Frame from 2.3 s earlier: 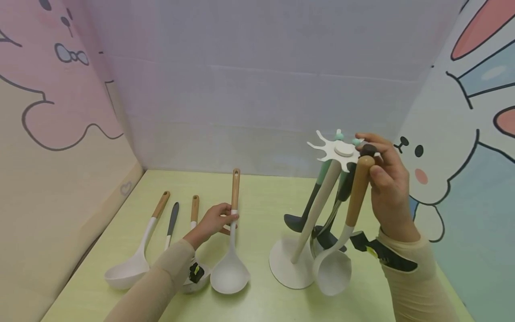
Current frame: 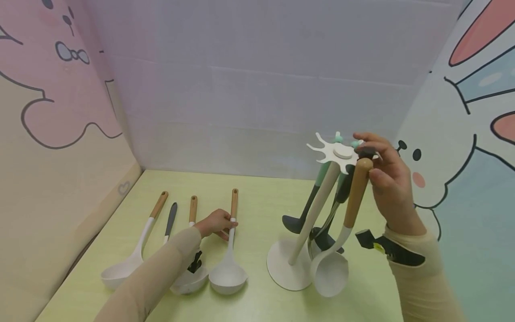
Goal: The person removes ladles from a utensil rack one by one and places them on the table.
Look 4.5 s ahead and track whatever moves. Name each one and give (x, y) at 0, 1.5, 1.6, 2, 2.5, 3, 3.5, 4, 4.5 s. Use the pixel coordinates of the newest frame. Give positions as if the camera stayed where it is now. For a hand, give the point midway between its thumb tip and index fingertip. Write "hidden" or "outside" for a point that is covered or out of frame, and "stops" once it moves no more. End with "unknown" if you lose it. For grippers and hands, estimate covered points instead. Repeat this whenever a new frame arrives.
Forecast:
left hand: (235, 226) (232, 230) (232, 230) (229, 225) (247, 193) (290, 203) (320, 219) (336, 229) (340, 239)

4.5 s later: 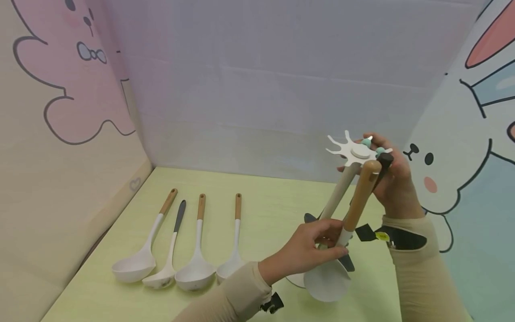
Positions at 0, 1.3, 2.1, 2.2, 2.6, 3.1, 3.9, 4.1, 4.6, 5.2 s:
white ladle with wooden handle: (344, 237) (341, 236) (343, 235) (343, 235) (339, 241) (323, 240) (295, 229) (291, 227) (283, 228) (278, 232)
left hand: (347, 240) (346, 242) (347, 241) (347, 241) (343, 248) (327, 247) (300, 230) (295, 226) (287, 220) (281, 221)

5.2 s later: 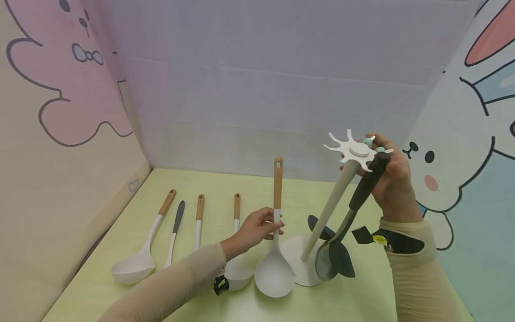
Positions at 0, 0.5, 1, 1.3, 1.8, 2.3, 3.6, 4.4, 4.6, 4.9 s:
white ladle with wooden handle: (277, 233) (273, 237) (272, 238) (272, 239) (272, 240) (270, 241) (271, 245) stops
left hand: (280, 222) (277, 225) (276, 225) (275, 225) (274, 226) (273, 229) (271, 234) (271, 234) (271, 235) (267, 230)
right hand: (372, 149) (374, 149) (373, 150) (373, 150) (374, 150) (373, 149) (374, 150) (374, 147) (379, 146) (395, 155)

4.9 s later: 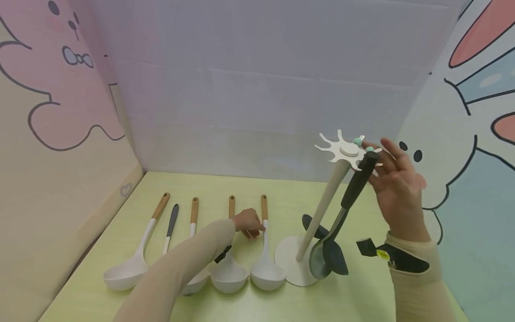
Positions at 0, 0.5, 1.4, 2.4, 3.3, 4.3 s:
left hand: (262, 231) (269, 178) (327, 143) (333, 156) stops
right hand: (382, 154) (389, 183) (349, 206) (345, 203) (346, 202) (350, 200)

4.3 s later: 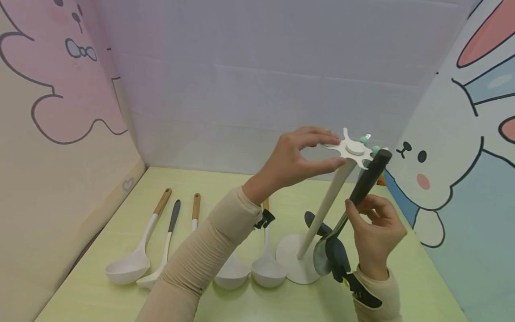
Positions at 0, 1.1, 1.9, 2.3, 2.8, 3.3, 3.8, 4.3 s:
steel ladle with black handle: (346, 215) (349, 216) (345, 222) (345, 226) (352, 233) (358, 239) (363, 242) (366, 240)
left hand: (339, 155) (336, 151) (333, 149) (332, 148) (330, 146) (330, 145) (329, 143) (326, 143)
right hand: (354, 199) (359, 201) (351, 211) (352, 216) (357, 219) (366, 224) (371, 226) (374, 223)

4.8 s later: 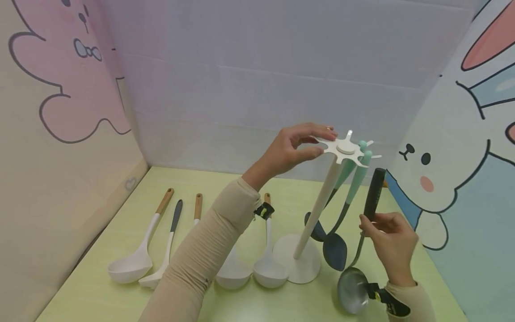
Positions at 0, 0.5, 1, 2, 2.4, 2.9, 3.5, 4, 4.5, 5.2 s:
steel ladle with black handle: (361, 238) (357, 235) (350, 237) (341, 235) (340, 236) (339, 236) (336, 236) (336, 237) (346, 277) (347, 277)
right hand: (367, 218) (358, 213) (350, 210) (337, 205) (333, 205) (331, 205) (329, 208) (328, 211) stops

